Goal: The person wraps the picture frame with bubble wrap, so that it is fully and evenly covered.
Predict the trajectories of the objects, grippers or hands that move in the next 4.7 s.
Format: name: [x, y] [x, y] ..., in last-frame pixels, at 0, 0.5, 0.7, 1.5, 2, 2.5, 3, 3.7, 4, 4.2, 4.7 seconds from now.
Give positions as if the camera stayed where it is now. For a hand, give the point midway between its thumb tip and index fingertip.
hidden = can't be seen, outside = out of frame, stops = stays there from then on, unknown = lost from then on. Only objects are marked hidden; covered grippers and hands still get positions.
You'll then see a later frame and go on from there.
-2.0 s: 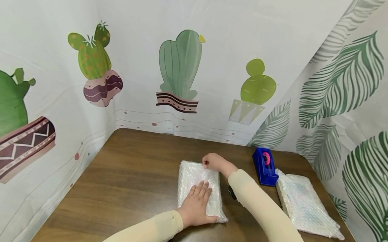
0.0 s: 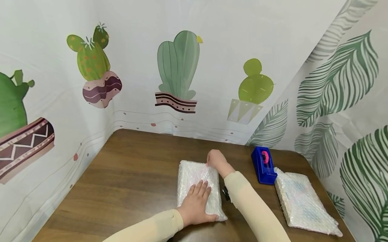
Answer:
left hand: [215, 203] [215, 203] [215, 203] [215, 203] [215, 202] [214, 202] [211, 199] [181, 194] stops
right hand: [209, 165] [210, 164] [209, 163] [210, 160] [206, 166] [199, 168] [210, 181] [211, 182] [211, 181] [211, 180] [215, 181]

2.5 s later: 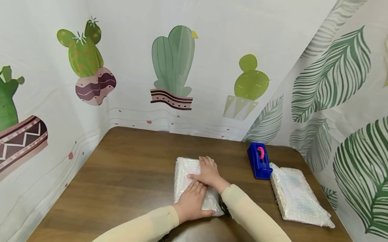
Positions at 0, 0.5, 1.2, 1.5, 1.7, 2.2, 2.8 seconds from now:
bubble-wrapped picture frame: [196, 186] [195, 186] [195, 185] [195, 184] [195, 185] [196, 186] [209, 188]
left hand: [211, 198] [208, 195] [178, 191] [178, 191] [178, 190] [179, 192] [193, 194]
right hand: [195, 165] [207, 177] [208, 178] [207, 177] [208, 176] [211, 177] [225, 180]

